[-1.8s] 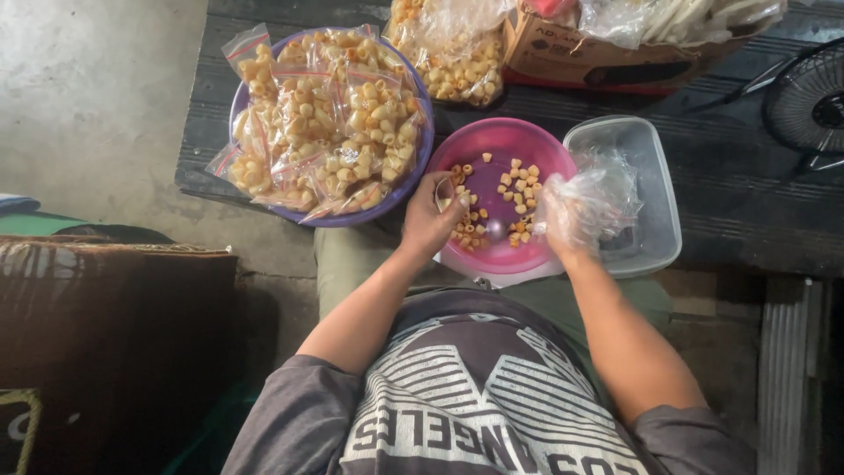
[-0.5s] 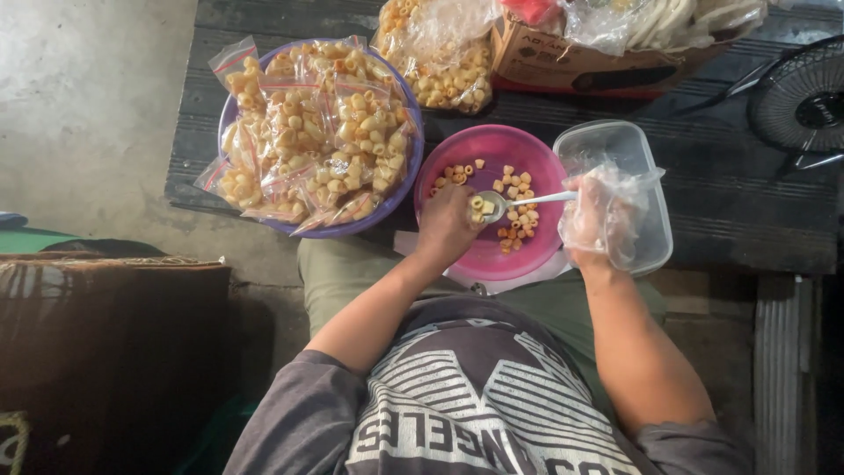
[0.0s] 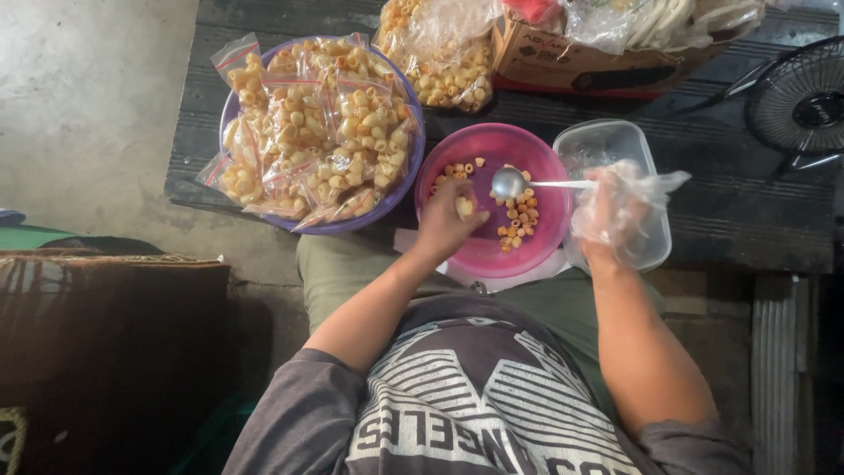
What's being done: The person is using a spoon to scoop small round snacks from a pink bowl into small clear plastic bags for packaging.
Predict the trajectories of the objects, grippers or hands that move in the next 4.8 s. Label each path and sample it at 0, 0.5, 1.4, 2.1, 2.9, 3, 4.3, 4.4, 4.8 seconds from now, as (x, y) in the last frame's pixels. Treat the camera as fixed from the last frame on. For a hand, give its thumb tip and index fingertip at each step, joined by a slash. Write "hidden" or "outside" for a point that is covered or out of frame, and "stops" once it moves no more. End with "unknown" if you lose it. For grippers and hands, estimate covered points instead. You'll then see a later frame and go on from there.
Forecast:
metal spoon: (543, 185) (484, 208) (546, 192) (538, 196) (518, 200) (529, 190) (484, 203) (493, 202) (543, 184)
small clear zip bag of snacks: (466, 207) (440, 198) (462, 199) (472, 205) (474, 208) (469, 204) (433, 185) (439, 188) (459, 199)
left hand: (487, 215)/(470, 181) (454, 195)/(442, 176) (479, 214)/(464, 182) (489, 218)/(477, 184) (489, 220)/(480, 181) (481, 215)/(471, 179) (455, 192)/(443, 170) (464, 197)/(448, 171) (470, 207)/(461, 179)
right hand: (600, 169)/(587, 180) (520, 194)/(510, 199) (596, 192)/(597, 189) (569, 212)/(576, 202) (555, 205)/(562, 198) (573, 191)/(576, 182) (517, 192)/(520, 197) (536, 180)/(522, 189) (594, 168)/(591, 165)

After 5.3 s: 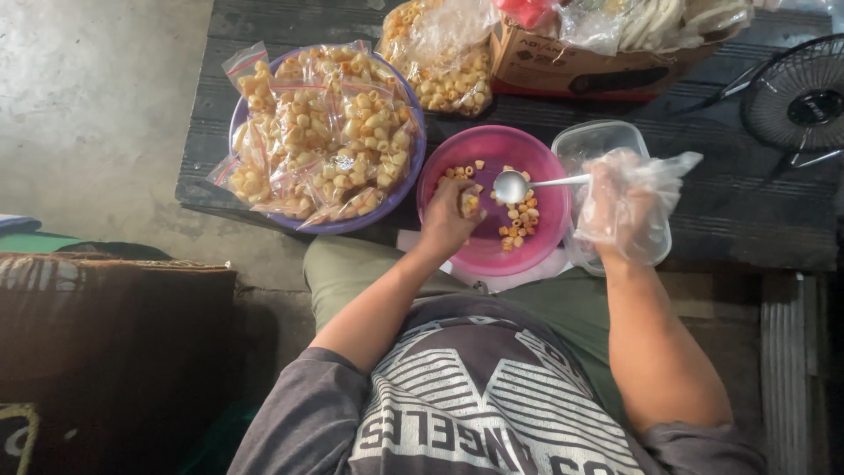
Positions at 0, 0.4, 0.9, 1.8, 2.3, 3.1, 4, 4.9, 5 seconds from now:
metal spoon: (546, 183) (481, 215) (468, 199) stops
small clear zip bag of snacks: (470, 203) (457, 211) (461, 213) (483, 221) (492, 222) (496, 224) (500, 226) (294, 125) (298, 124)
left hand: (487, 213)/(473, 183) (474, 202)/(468, 176) (475, 207)/(474, 190) (492, 219)/(488, 196) (494, 241)/(495, 215) (497, 245)/(498, 217) (487, 216)/(485, 212) (320, 136)/(319, 139) (326, 137)/(320, 136)
right hand: (593, 186)/(596, 173) (510, 242)/(506, 227) (489, 257)/(491, 241) (497, 222)/(499, 197) (504, 232)/(517, 206) (511, 232)/(512, 217) (515, 233)/(519, 210) (566, 218)/(554, 205) (578, 203)/(567, 193)

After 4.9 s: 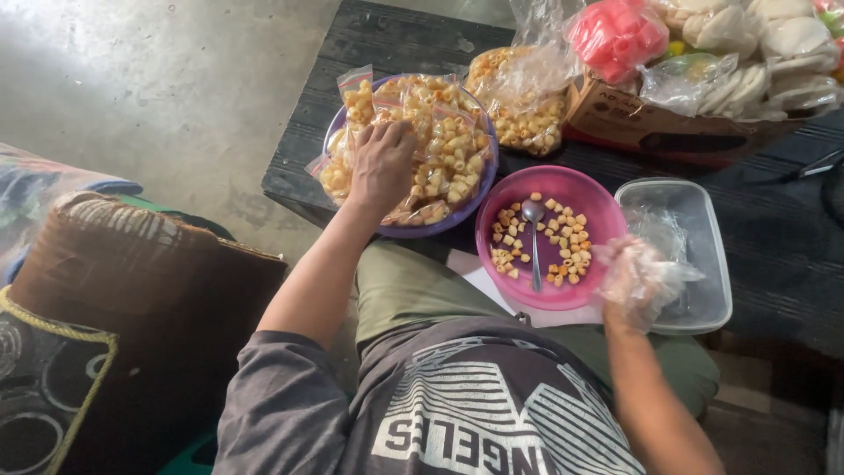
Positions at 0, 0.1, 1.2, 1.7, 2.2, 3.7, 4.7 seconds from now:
small clear zip bag: hidden hidden hidden hidden (666, 303) (553, 251) (546, 266)
left hand: (415, 147)/(412, 151) (420, 149)/(414, 148) (539, 261)/(543, 255) (538, 264)/(540, 260) (547, 264)/(550, 258) (538, 247)/(533, 243) (550, 267)/(550, 267)
right hand: (633, 261)/(623, 246) (646, 251)/(634, 240) (621, 256)/(648, 249) (661, 265)/(675, 264) (691, 289)/(711, 290) (583, 268)/(591, 264) (554, 267)/(544, 273)

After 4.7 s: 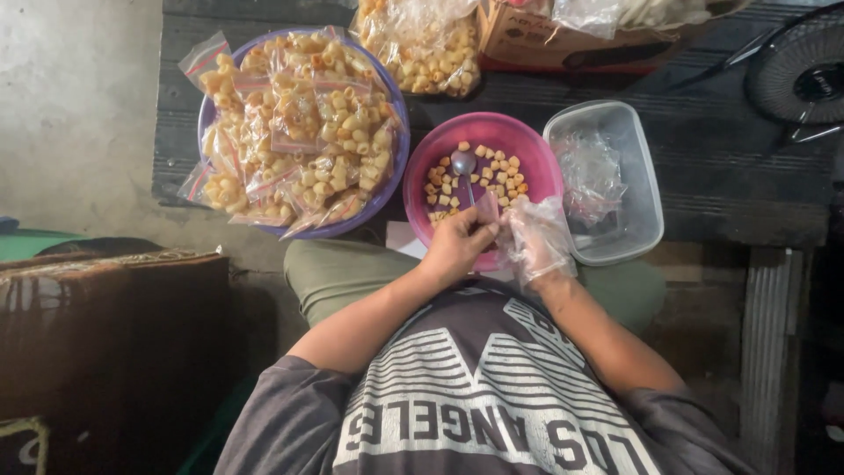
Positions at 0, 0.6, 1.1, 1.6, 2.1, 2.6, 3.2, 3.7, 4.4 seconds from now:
small clear zip bag: (492, 219) (499, 230) (497, 235) (501, 242) (502, 237) (502, 237) (500, 235) (497, 236) (497, 226)
right hand: (502, 213)/(493, 220) (503, 231)/(500, 232) (507, 235)/(500, 240) (504, 237)/(492, 238) (524, 234)/(514, 220) (523, 231)/(513, 216) (516, 239)/(508, 229) (504, 240)/(502, 233) (498, 240)/(500, 232)

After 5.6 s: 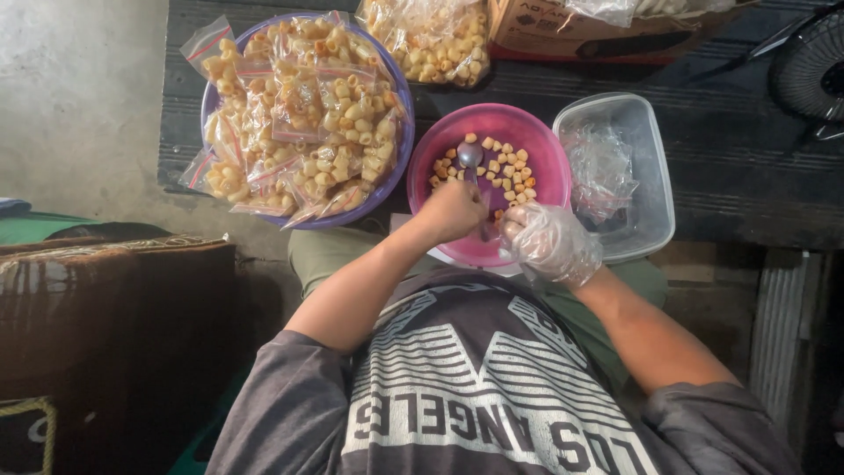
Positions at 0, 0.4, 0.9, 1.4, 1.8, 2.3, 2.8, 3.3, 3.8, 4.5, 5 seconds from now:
metal spoon: (473, 177) (473, 177) (473, 177) (473, 177) (473, 177) (473, 177) (473, 177) (473, 177) (466, 173) (475, 196) (488, 196)
small clear zip bag: (493, 227) (496, 228) (493, 222) (500, 221) (499, 220) (499, 220) (494, 226) (462, 209) (439, 215) (436, 205) (432, 199)
left hand: (485, 210)/(479, 219) (496, 222)/(488, 234) (479, 208)/(475, 213) (493, 219)/(483, 224) (495, 215)/(483, 218) (494, 215)/(486, 216) (486, 227)/(500, 209) (485, 228)/(468, 188) (464, 230)/(441, 193) (462, 220)/(438, 181) (458, 212)/(433, 178)
right hand: (539, 206)/(523, 210) (526, 200)/(509, 215) (511, 241)/(509, 225) (504, 223)/(501, 202) (518, 209)/(513, 195) (494, 228)/(491, 219) (503, 229)/(498, 214) (489, 213)/(487, 193) (464, 206)/(470, 193) (495, 192)/(489, 185) (517, 204)/(510, 183)

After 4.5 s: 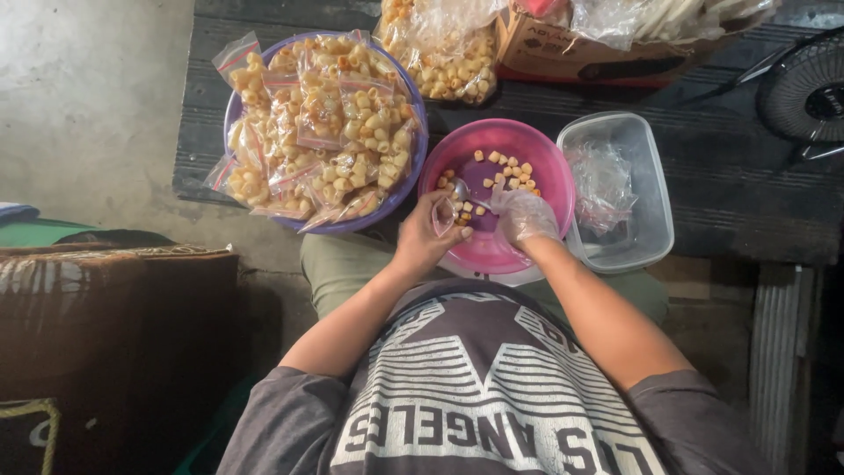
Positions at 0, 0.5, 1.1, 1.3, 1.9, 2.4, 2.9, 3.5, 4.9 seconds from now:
metal spoon: (485, 206) (497, 205) (539, 216) (533, 202) (517, 214) (558, 208) (545, 190) (528, 211) (552, 186)
small clear zip bag: (444, 216) (441, 211) (490, 213) (487, 208) (492, 215) (466, 203) (456, 205) (452, 201) (469, 196)
left hand: (470, 231)/(447, 193) (466, 223)/(442, 191) (492, 224)/(488, 196) (489, 219)/(487, 196) (510, 237)/(500, 198) (488, 213)/(470, 181) (479, 218)/(460, 184) (471, 214)/(454, 179) (469, 208)/(466, 183)
right hand: (500, 205)/(494, 199) (521, 217)/(514, 197) (560, 217)/(556, 201) (542, 197)/(538, 178) (536, 194)/(548, 190) (571, 174)/(588, 171) (571, 170)/(582, 165) (549, 175)/(558, 174) (622, 172)/(605, 178)

